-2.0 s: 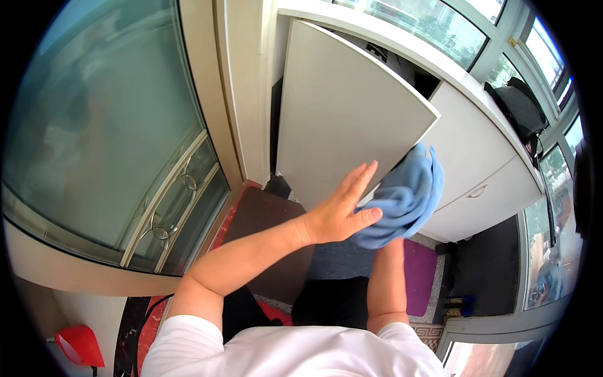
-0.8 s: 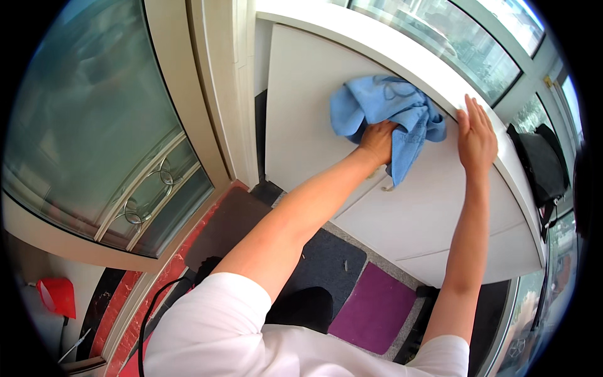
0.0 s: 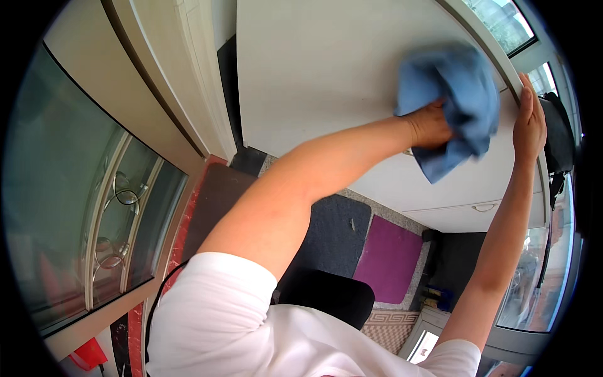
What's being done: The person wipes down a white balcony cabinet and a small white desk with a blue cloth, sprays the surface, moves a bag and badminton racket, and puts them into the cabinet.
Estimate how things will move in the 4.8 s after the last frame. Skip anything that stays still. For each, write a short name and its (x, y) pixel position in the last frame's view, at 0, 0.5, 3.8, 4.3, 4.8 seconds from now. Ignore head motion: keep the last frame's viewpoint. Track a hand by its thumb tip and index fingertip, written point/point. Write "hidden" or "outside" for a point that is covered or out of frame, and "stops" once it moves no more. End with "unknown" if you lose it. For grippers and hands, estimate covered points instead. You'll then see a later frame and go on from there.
blue cloth: (452, 104) (252, 28) (327, 179) (322, 149) (395, 92)
left hand: (444, 121)/(445, 102) (346, 46)/(337, 38) (325, 161)/(319, 170) (336, 141)/(350, 138) (413, 94)/(433, 96)

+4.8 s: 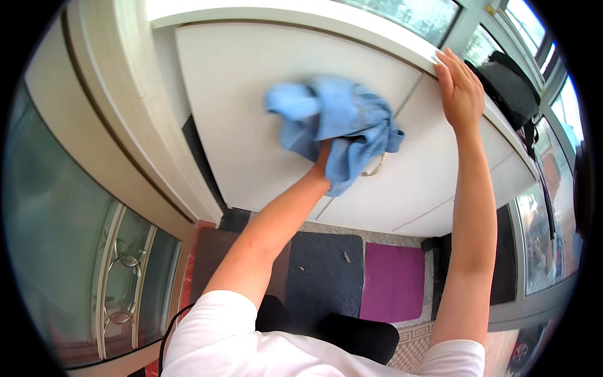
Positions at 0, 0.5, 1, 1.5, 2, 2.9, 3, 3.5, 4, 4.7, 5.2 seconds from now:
blue cloth: (334, 123) (241, 72) (341, 177) (333, 220) (429, 162) (457, 169) (457, 171) (453, 169) (450, 207) (446, 228) (498, 210)
white cabinet door: (419, 165) (419, 165) (419, 165) (419, 165) (435, 186) (435, 231) (437, 235) (437, 239) (446, 224) (460, 229) (473, 259)
left hand: (350, 118)/(372, 113) (273, 70)/(273, 51) (340, 174)/(348, 157) (314, 171)/(336, 173) (450, 135)/(447, 125) (491, 173)/(488, 164) (490, 168)/(488, 159) (491, 160)/(489, 151) (490, 190)/(488, 176) (467, 221)/(484, 192) (519, 207)/(526, 197)
right hand: (440, 65)/(443, 55) (447, 70)/(448, 60) (397, 180)/(417, 159) (374, 163)/(371, 155) (369, 217)/(372, 214) (387, 279)/(390, 276) (388, 282)/(392, 279) (394, 283)/(398, 279) (388, 268)/(390, 264) (426, 286)/(421, 285) (448, 300)/(446, 290)

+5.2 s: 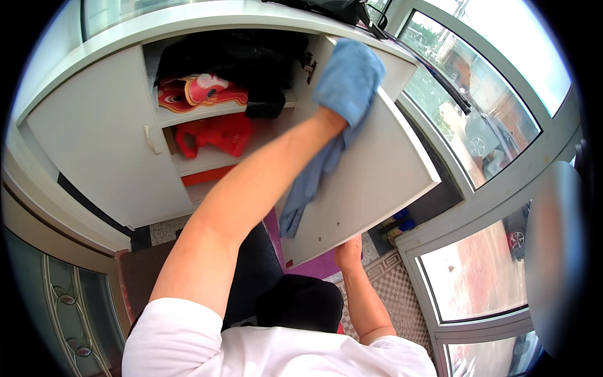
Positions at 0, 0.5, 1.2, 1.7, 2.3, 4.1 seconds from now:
blue cloth: (341, 99) (311, 178) (329, 175) (279, 220) (228, 250) (252, 130)
white cabinet door: (363, 170) (380, 164) (375, 157) (371, 170) (289, 138) (207, 116)
left hand: (370, 81)/(376, 67) (332, 172)/(329, 152) (375, 168)/(374, 140) (290, 209)/(292, 210) (238, 236)/(237, 236) (114, 132)/(106, 107)
right hand: (346, 227)/(340, 217) (358, 229)/(350, 220) (390, 223)/(372, 207) (381, 239)/(361, 220) (251, 207)/(248, 208) (265, 121)/(256, 100)

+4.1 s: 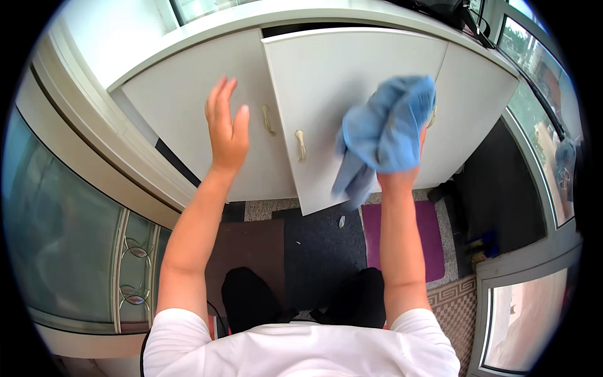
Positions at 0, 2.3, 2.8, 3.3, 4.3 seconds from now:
blue cloth: (386, 130) (322, 150) (378, 182) (278, 186) (433, 82)
right hand: (401, 124)/(390, 101) (295, 152)/(320, 136) (381, 166)/(394, 173) (314, 173)/(301, 168) (417, 92)/(421, 66)

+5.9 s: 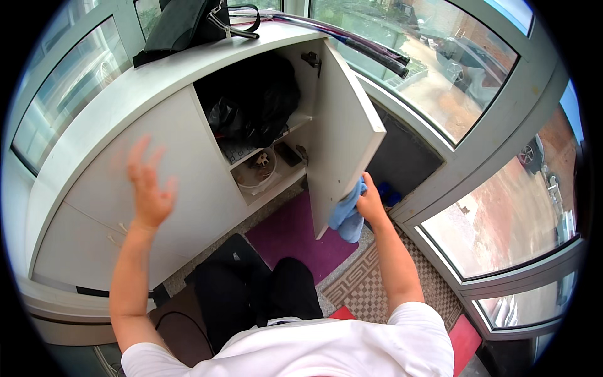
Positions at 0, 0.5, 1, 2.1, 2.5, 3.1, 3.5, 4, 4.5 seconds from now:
blue cloth: (349, 213) (442, 167) (408, 133) (254, 204) (249, 204) (226, 198) (186, 244) (149, 258) (152, 261)
white cabinet door: (85, 250) (85, 250) (85, 250) (85, 250) (85, 250) (85, 250) (85, 250) (84, 262) (92, 265)
white cabinet door: (339, 137) (368, 125) stops
badminton rackets with purple fly swatter: (330, 33) (330, 33) (330, 33) (419, 30) (376, 149) (335, 153) (349, 190) (316, 219) (281, 233)
left hand: (165, 177)/(157, 148) (202, 112)/(209, 83) (255, 141)/(259, 112) (251, 200)/(251, 191) (238, 195)/(239, 189) (220, 188)/(222, 180) (164, 233)/(160, 224) (135, 256)/(124, 253) (137, 261)/(126, 252)
right hand: (347, 188)/(352, 175) (464, 157)/(469, 140) (426, 114)/(425, 95) (447, 76)/(448, 54) (408, 273)/(415, 254) (406, 251)/(409, 229) (395, 285)/(399, 266) (398, 276)/(394, 258) (381, 253)/(371, 238)

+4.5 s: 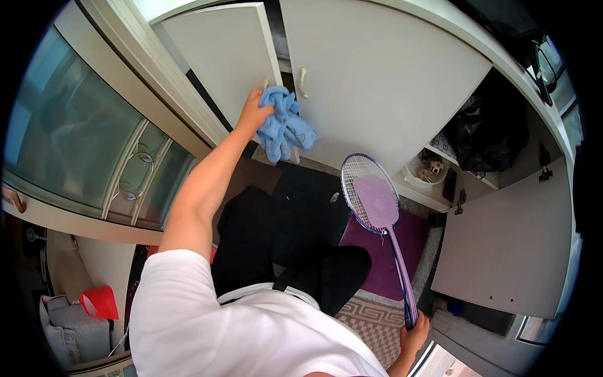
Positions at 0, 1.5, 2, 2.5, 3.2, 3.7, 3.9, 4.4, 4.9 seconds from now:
blue cloth: (283, 123) (290, 133) (293, 186) (297, 253) (263, 210) (203, 145) (195, 162) (190, 167) (131, 163)
white cabinet door: (231, 66) (148, 99) stops
white cabinet door: (377, 85) (380, 80) (378, 93) (431, 193) (450, 191) stops
badminton rackets with purple fly swatter: (388, 228) (351, 235) (293, 224) (394, 139) (377, 98) (341, 22) (345, 5) (362, 20) (358, 27)
left hand: (271, 108)/(269, 92) (303, 95)/(314, 86) (288, 147)/(296, 143) (312, 252)/(321, 253) (269, 196)/(299, 185) (189, 119)/(211, 111) (182, 140)/(201, 132) (178, 150)/(197, 144) (112, 179)/(109, 162)
right hand: (407, 328)/(420, 312) (355, 362)/(372, 348) (299, 354)/(317, 343) (282, 311)/(317, 307) (272, 157)/(298, 155) (262, 14)/(265, 19) outside/(270, 0) (293, 10)/(316, 17) (296, 127)/(316, 98)

